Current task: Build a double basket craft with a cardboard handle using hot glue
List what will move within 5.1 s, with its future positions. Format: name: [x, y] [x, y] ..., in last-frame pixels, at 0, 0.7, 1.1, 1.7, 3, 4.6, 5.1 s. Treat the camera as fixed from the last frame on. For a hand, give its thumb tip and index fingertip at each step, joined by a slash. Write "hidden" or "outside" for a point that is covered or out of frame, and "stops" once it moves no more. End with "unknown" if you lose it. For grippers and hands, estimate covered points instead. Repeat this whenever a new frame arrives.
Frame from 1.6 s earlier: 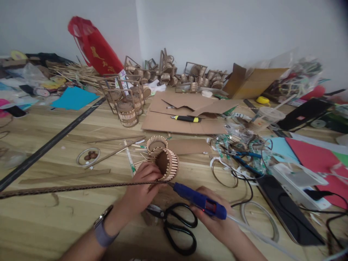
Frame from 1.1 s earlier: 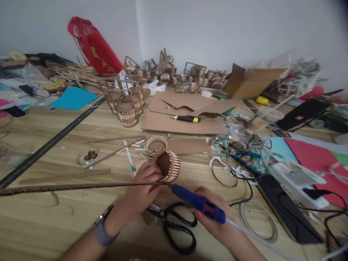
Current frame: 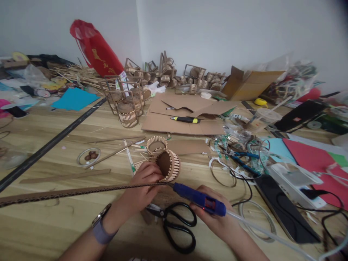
blue hot glue gun: [200, 199] [199, 197] [197, 196] [210, 184] [214, 170] [205, 159] [204, 159]
long cardboard strip: [84, 191] [85, 187] [85, 174] [131, 79] [193, 85] [228, 85] [234, 83]
small round stick-and-cardboard basket: [167, 165] [165, 164] [164, 164] [169, 169] [169, 171] [179, 174] [175, 169]
left hand: [166, 183]/[166, 182] [164, 180]/[164, 180] [162, 179]/[162, 180] [165, 183]/[167, 182] [169, 186]/[166, 186] [175, 190]/[172, 190] unknown
right hand: [191, 202]/[195, 205] [191, 199]/[196, 204] [191, 200]/[194, 201] [204, 189]/[203, 192] [210, 192]/[204, 177] [202, 172]/[202, 165] [177, 188]/[179, 188]

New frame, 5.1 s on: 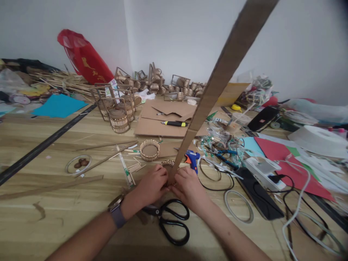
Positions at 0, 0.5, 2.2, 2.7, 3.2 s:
long cardboard strip: [211, 93] [210, 94] [216, 94] [216, 93] [222, 94]

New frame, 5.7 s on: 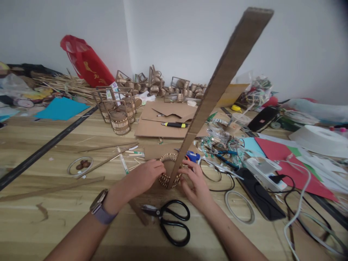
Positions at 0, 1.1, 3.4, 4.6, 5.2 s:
long cardboard strip: [210, 100] [211, 100] [201, 105] [220, 105] [211, 104]
small round stick-and-cardboard basket: [170, 166] [171, 166] [172, 169] [170, 157] [170, 157]
right hand: [184, 178]/[177, 174] [185, 178]/[177, 172] [176, 186]/[178, 162] [180, 184]/[178, 162] [183, 186]/[174, 168]

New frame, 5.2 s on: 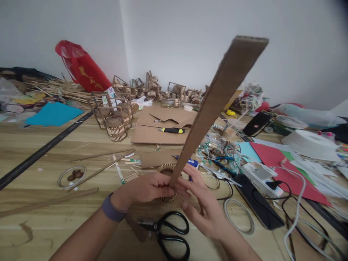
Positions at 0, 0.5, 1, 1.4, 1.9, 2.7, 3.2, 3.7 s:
long cardboard strip: [208, 114] [207, 121] [208, 123] [210, 124] [201, 123] [187, 132] [179, 139] [188, 139]
left hand: [179, 194]/[189, 197] [180, 195]/[192, 194] [174, 187]/[185, 185] [177, 186]/[184, 185] [178, 181]/[181, 184] [175, 177]/[180, 181] [175, 176]/[176, 185] [165, 169]/[162, 184]
right hand: [181, 199]/[172, 180] [171, 188]/[162, 179] [171, 185]/[162, 178] [171, 186]/[163, 176] [176, 185]/[172, 175] [171, 171]/[176, 178] [173, 168]/[170, 167] [180, 171]/[170, 176]

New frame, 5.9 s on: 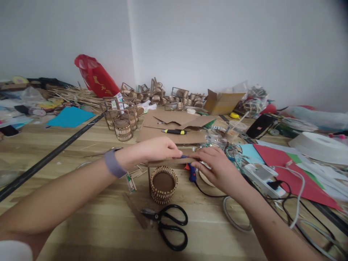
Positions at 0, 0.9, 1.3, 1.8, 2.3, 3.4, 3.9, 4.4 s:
left hand: [182, 154]/[175, 158] [192, 161]/[181, 165] [191, 160]/[181, 166] [187, 157]/[178, 164] [185, 158]/[173, 166] [187, 167]/[184, 171] [188, 169]/[184, 172] [171, 139]/[169, 145]
right hand: [191, 162]/[187, 159] [191, 162]/[187, 160] [187, 167]/[183, 166] [183, 171]/[185, 177] [184, 173]/[184, 178] [188, 166]/[185, 164] [188, 169]/[184, 167] [188, 167]/[184, 163]

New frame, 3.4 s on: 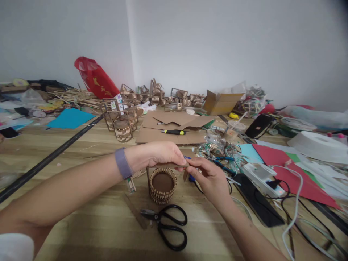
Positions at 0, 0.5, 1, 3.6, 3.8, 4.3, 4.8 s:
long cardboard strip: [182, 166] [182, 167] [179, 165] [182, 156] stops
small round stick-and-cardboard basket: [163, 200] [163, 200] [163, 200] [163, 200] [162, 199] [162, 193] [166, 192]
small round stick-and-cardboard basket: [163, 183] [163, 183] [163, 183] [163, 183] [162, 183] [162, 177] [164, 175]
short cardboard piece: [186, 174] [184, 175] [183, 175] [180, 180] [178, 180] [175, 179] [175, 181]
left hand: [186, 167]/[183, 170] [186, 169]/[183, 172] [170, 139]/[168, 145] [151, 197]/[148, 178] [153, 196]/[153, 179] [151, 188]/[156, 170] [169, 188]/[169, 179]
right hand: [187, 166]/[183, 164] [187, 169]/[182, 167] [187, 167]/[183, 163] [178, 189]/[177, 195] [175, 189]/[174, 194] stops

